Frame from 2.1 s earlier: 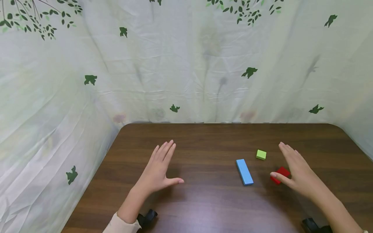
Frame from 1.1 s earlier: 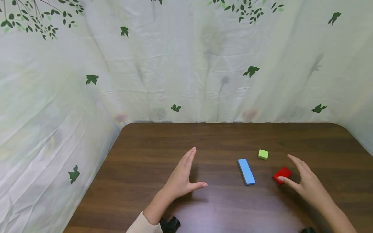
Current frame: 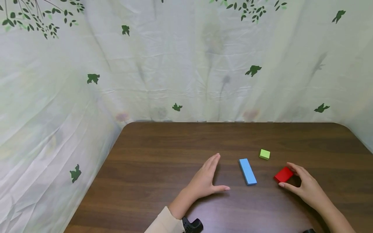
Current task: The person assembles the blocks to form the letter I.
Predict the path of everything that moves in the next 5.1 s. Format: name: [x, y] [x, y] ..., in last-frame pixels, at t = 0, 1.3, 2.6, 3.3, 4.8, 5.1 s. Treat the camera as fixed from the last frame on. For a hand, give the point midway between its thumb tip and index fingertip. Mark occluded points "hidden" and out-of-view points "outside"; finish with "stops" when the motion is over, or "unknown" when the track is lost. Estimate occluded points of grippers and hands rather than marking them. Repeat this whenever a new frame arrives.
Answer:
long blue block: [248, 172] [248, 172] [249, 166] [248, 165] [234, 177] [231, 179]
left hand: [219, 170] [240, 171] [241, 166] [240, 166] [226, 177] [223, 178]

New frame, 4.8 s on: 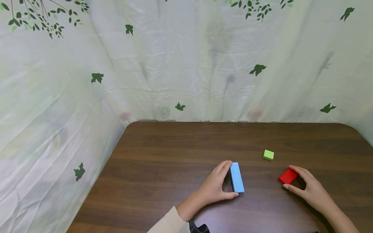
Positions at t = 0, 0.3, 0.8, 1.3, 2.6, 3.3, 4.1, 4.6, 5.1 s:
long blue block: [237, 177] [234, 179] [231, 181] stops
red block: [288, 176] [288, 176] [288, 176] [288, 176] [285, 175] [270, 179] [252, 191] [245, 201] [238, 209]
right hand: [280, 174] [281, 175] [281, 175] [280, 174] [279, 175] [264, 180] [246, 192] [238, 201] [232, 209]

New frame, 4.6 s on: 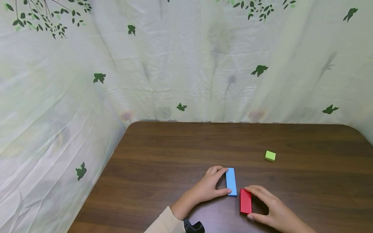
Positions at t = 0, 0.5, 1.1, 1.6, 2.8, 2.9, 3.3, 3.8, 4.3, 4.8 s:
red block: [246, 202] [240, 210] [237, 214] [236, 211] [234, 207] stops
right hand: [239, 202] [233, 210] [231, 215] [230, 211] stops

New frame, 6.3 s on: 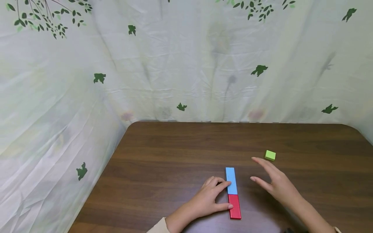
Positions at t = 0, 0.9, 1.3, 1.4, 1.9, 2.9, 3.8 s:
small lime green block: [270, 155] [270, 155] [270, 155] [270, 155] [270, 155] [270, 154] [258, 150]
right hand: [247, 170] [262, 153] [264, 153] [264, 154] [265, 155] [265, 155] [252, 151]

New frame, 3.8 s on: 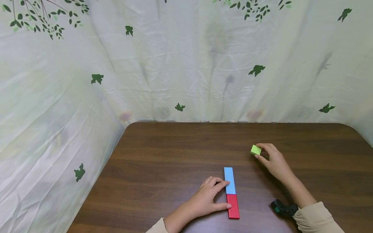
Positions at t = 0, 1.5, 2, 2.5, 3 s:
small lime green block: [256, 150] [233, 155] [230, 157] [228, 158] hidden
right hand: [250, 151] [227, 155] [224, 156] [223, 157] unknown

